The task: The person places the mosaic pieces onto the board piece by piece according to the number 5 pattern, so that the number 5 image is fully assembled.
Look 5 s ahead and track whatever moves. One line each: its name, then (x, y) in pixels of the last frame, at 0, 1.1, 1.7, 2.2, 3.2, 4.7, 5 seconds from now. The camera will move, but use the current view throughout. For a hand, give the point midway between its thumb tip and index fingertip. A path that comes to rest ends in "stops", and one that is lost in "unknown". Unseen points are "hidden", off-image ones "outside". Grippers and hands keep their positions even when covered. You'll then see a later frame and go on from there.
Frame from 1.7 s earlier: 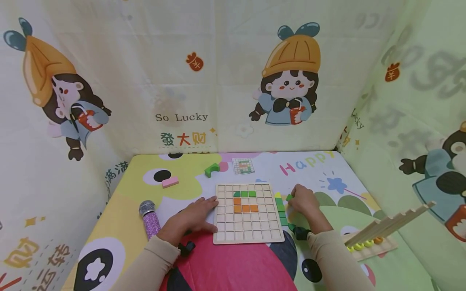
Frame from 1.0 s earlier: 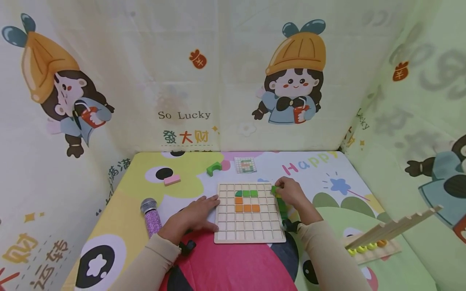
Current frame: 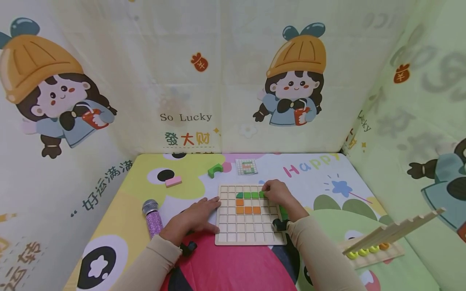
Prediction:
yellow mosaic tile: (281, 197) (281, 197) (282, 198) (285, 199) (289, 205) (263, 210) (263, 210)
right hand: (264, 194) (280, 196) (283, 201) (286, 201) (292, 211) (264, 211) (266, 209)

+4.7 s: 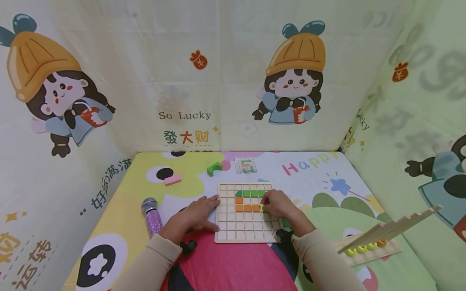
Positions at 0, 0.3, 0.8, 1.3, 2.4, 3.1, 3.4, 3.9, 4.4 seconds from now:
dark green square tile: (281, 202) (281, 202) (281, 202) (280, 201) (266, 211) (264, 216) stops
right hand: (263, 209) (265, 207) (283, 203) (283, 203) (269, 214) (267, 217) (266, 217) (272, 213) (283, 212)

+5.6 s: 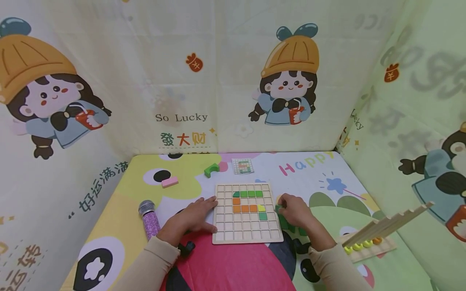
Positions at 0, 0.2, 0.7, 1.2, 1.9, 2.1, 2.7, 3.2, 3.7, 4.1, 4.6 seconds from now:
dark green square tile: (277, 208) (271, 212) (264, 223) stops
green quarter-circle tile: hidden hidden hidden hidden hidden hidden (291, 220) (291, 222) (290, 224) (285, 219) (270, 229)
right hand: (280, 211) (274, 215) (267, 224) (266, 226) (269, 224) (273, 222) (291, 226) (292, 230) (292, 231) (289, 224) (272, 233)

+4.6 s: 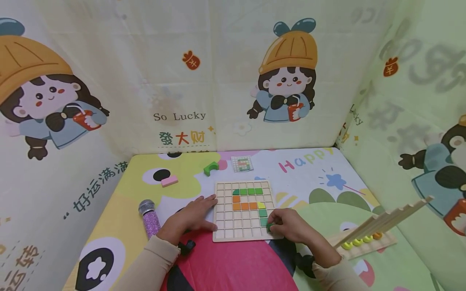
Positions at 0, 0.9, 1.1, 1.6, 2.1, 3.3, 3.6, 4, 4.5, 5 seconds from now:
dark green square tile: hidden hidden hidden hidden hidden (281, 214) (271, 216) (257, 229) (256, 230) (256, 232)
right hand: (271, 229) (264, 234) (263, 235) (262, 237) (279, 225) (284, 217) (274, 218) (258, 230) (258, 231) (256, 234)

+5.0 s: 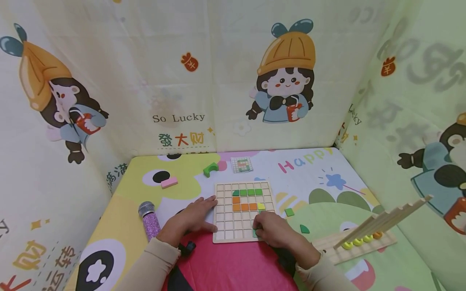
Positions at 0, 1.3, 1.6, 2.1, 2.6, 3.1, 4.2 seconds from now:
dark green square tile: hidden (285, 221) (283, 221) (259, 225) (247, 230) stops
right hand: (256, 235) (284, 227) (284, 225) (259, 226) (248, 232) (247, 232) (262, 229)

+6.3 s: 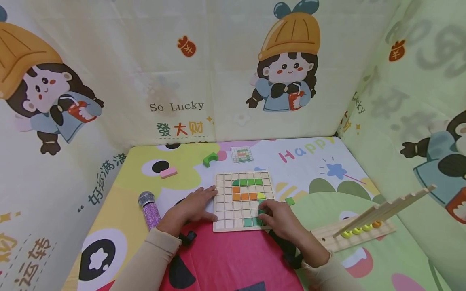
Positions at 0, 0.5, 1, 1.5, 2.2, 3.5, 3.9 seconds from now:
green quarter-circle tile: (261, 213) (248, 218) (242, 218) (237, 221) stops
right hand: (259, 217) (247, 220) (239, 221) (237, 223) (237, 222) (292, 205) (290, 203)

